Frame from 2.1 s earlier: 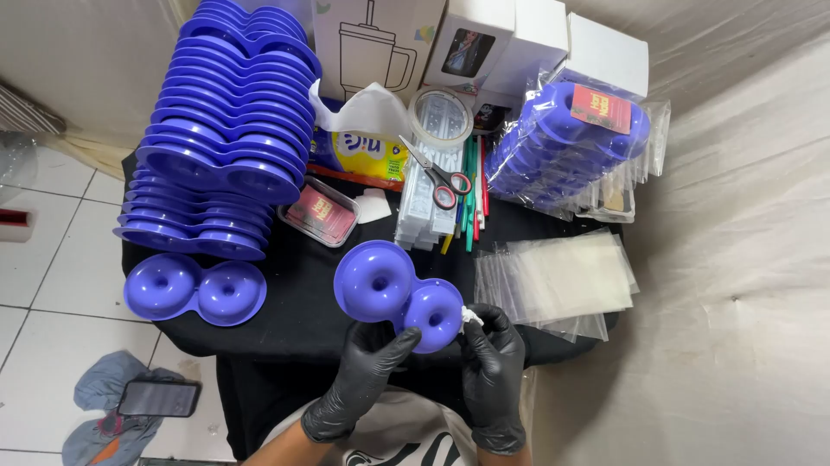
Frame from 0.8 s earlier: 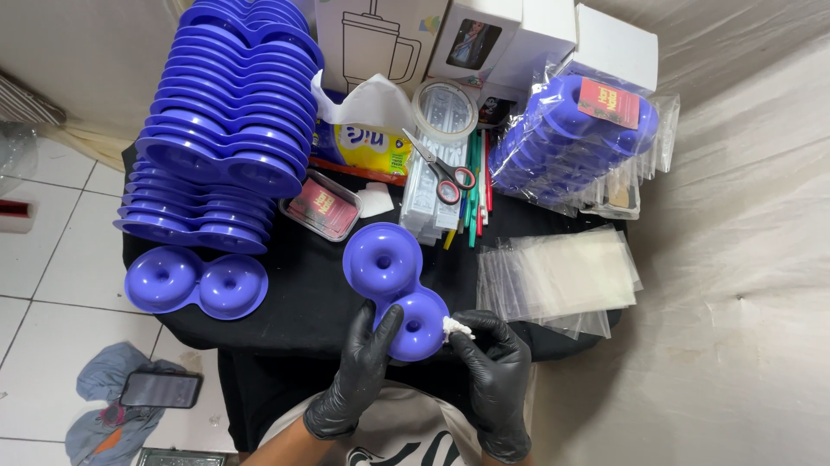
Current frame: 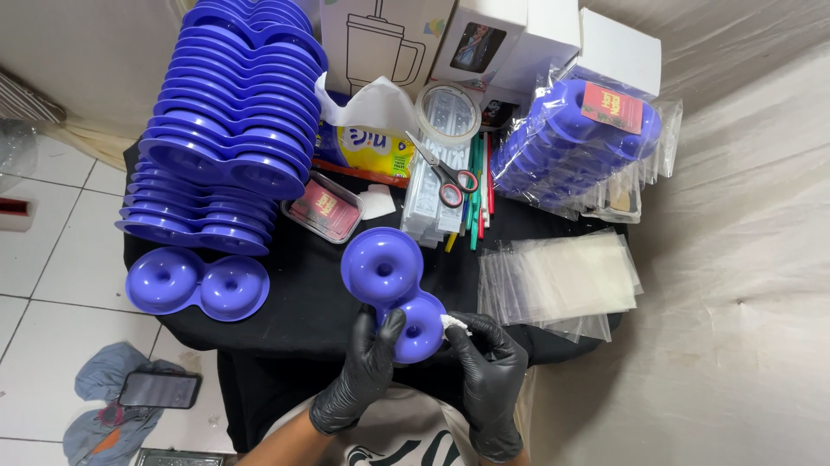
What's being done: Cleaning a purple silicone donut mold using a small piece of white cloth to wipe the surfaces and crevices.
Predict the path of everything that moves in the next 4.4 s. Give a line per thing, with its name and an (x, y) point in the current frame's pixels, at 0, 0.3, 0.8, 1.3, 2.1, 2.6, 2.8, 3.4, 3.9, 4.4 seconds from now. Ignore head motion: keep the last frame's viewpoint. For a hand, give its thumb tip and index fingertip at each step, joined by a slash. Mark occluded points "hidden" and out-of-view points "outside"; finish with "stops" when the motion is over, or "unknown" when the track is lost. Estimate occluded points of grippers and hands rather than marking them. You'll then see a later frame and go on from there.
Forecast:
purple double donut mold: (397, 296) (411, 309) (421, 322) (422, 341) (400, 349) (403, 288) (390, 285) (393, 303) (403, 321) (402, 346)
small crumpled white cloth: (453, 324) (450, 324) (449, 315) (477, 301) (464, 309) (475, 305) (455, 314) (438, 323) (431, 317) (451, 307)
left hand: (395, 335)/(399, 316) (411, 321)/(400, 330) (425, 336)/(431, 328) (424, 356)/(421, 357) (400, 359)/(386, 352) (386, 296)/(375, 247) (367, 273)/(363, 252) (397, 286)/(382, 258) (411, 307)/(397, 282) (416, 328)/(409, 291)
right hand: (447, 327)/(449, 319) (445, 326)/(448, 318) (446, 318)/(457, 313) (475, 303)/(483, 295) (461, 309)/(465, 304) (470, 311)/(483, 303) (452, 315)/(458, 310) (437, 323)/(442, 317) (428, 318)/(434, 311) (448, 308)/(454, 302)

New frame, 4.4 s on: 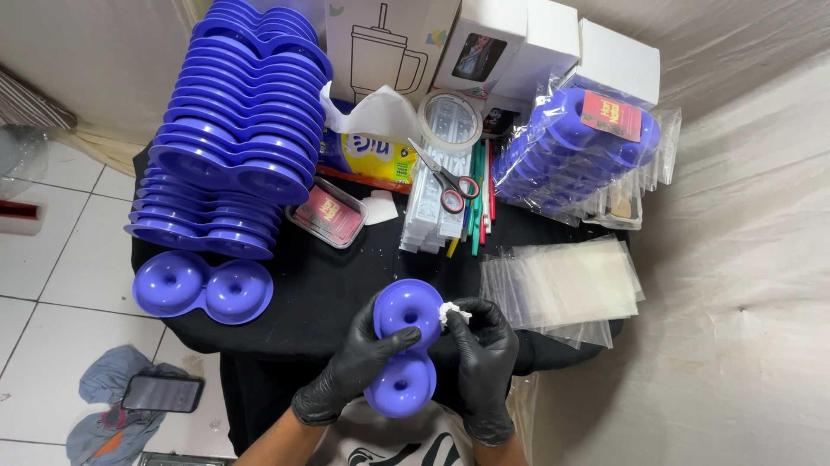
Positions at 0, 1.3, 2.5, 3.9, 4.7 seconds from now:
purple double donut mold: (403, 351) (397, 369) (370, 319) (396, 327) (395, 332)
small crumpled white cloth: (451, 312) (442, 312) (475, 300) (433, 283) (403, 288)
left hand: (417, 332)/(409, 296) (429, 366)/(436, 318) (341, 272)/(385, 246) (384, 289)/(410, 272) (378, 291)/(424, 299)
right hand: (449, 313)/(454, 306) (454, 316)/(447, 302) (472, 299)/(470, 287) (436, 286)/(437, 275) (397, 311)/(391, 294)

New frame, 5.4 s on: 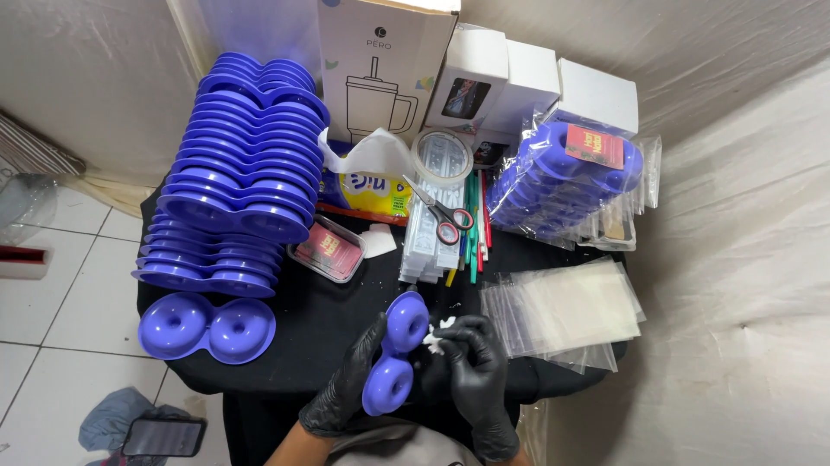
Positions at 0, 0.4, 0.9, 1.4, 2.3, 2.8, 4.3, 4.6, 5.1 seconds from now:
small crumpled white cloth: (437, 337) (401, 319) (427, 309) (428, 332) (407, 321) (436, 332) (418, 322) (395, 344) (419, 345)
left hand: (378, 338)/(387, 315) (381, 328)/(400, 321) (379, 324)/(404, 325) (376, 318)/(405, 328) (374, 314)/(412, 313) (372, 327)/(382, 308) (389, 352)/(377, 316) (374, 322)/(395, 315) (380, 344)/(374, 312)
right hand: (443, 338)/(438, 335) (392, 341)/(395, 317) (432, 309)/(428, 303) (425, 339)/(429, 337) (417, 331)/(405, 327) (448, 332)/(439, 322) (425, 324)/(420, 305) (405, 348)/(383, 341) (431, 347)/(417, 346)

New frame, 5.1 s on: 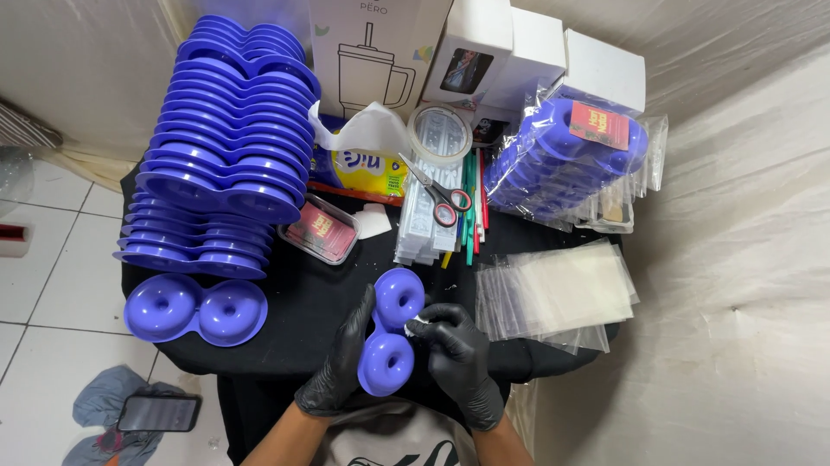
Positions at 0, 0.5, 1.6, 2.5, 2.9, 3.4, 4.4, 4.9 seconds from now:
small crumpled white cloth: (414, 325) (432, 301) (387, 339) (416, 296) (433, 292) (443, 294) (437, 285) (417, 301)
left hand: (374, 322)/(368, 291) (370, 303)/(390, 292) (384, 299)/(415, 289) (390, 316)/(410, 324) (388, 317)/(403, 318) (366, 300)/(397, 302) stops
right hand: (426, 327)/(411, 327) (431, 300)/(431, 289) (398, 347)/(381, 344) (425, 289)/(415, 281) (440, 290)/(438, 284) (453, 296)/(451, 290) (442, 298)/(454, 285) (434, 307)/(426, 285)

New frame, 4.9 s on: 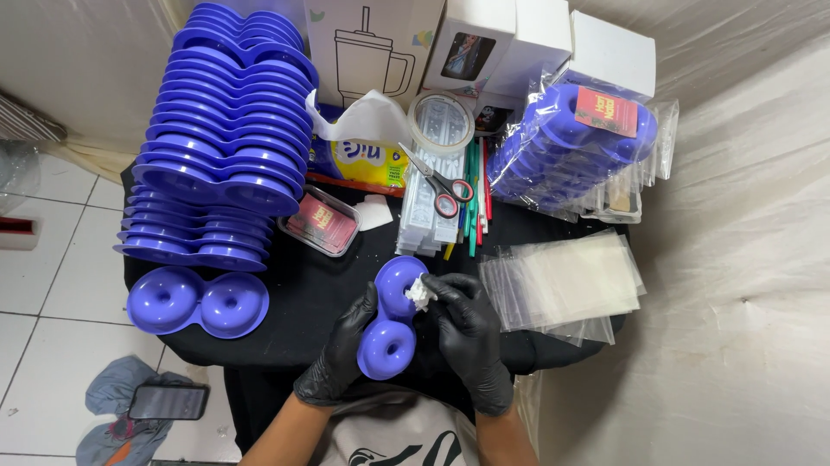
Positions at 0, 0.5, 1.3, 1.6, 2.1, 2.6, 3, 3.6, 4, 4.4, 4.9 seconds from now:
small crumpled white cloth: (419, 294) (419, 308) (386, 305) (416, 311) (415, 297) (413, 307) (403, 293) (402, 319) (434, 291) (408, 315) (434, 290)
left hand: (370, 290)/(400, 294) (367, 286)/(407, 292) (370, 288)/(402, 299) (373, 286)/(405, 296) (374, 309)/(375, 283) (374, 289)/(411, 287) (378, 314)/(377, 288) (367, 281)/(409, 287) (365, 278)/(411, 290) (363, 280)/(385, 280) (365, 285)/(388, 289)
right hand: (436, 300)/(429, 278) (423, 319)/(428, 305) (400, 318)/(387, 307) (432, 312)/(423, 307) (440, 313)/(409, 293) (429, 299)/(418, 299) (417, 283)/(412, 270) (424, 314)/(407, 311) (448, 295)/(448, 280) (415, 315)/(420, 300) (438, 294)/(443, 290)

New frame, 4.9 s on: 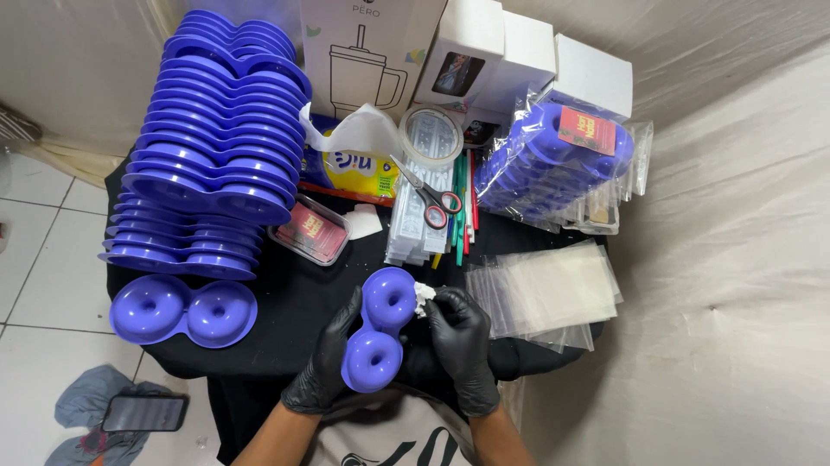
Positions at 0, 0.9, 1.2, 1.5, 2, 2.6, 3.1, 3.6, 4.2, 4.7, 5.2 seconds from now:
small crumpled white cloth: (423, 298) (420, 294) (411, 289) (383, 303) (412, 322) (401, 306) (401, 311) (432, 291) (377, 321) (425, 309) (409, 314)
left hand: (355, 293)/(377, 296) (361, 296)/(402, 304) (369, 304)/(392, 307) (366, 300)/(394, 297) (366, 293)/(398, 299) (366, 292)/(403, 301) (367, 295)/(403, 306) (365, 293)/(413, 313) (360, 294)/(393, 298) (363, 290)/(406, 305) (360, 291)/(381, 290)
right hand: (427, 302)/(432, 297) (423, 301)/(424, 291) (419, 291)/(419, 286) (390, 298)/(392, 290) (428, 318)/(422, 318) (403, 311)/(403, 299) (406, 314)/(402, 309) (439, 296)/(441, 287) (403, 323)/(375, 320) (440, 311)/(427, 311) (414, 316)/(417, 310)

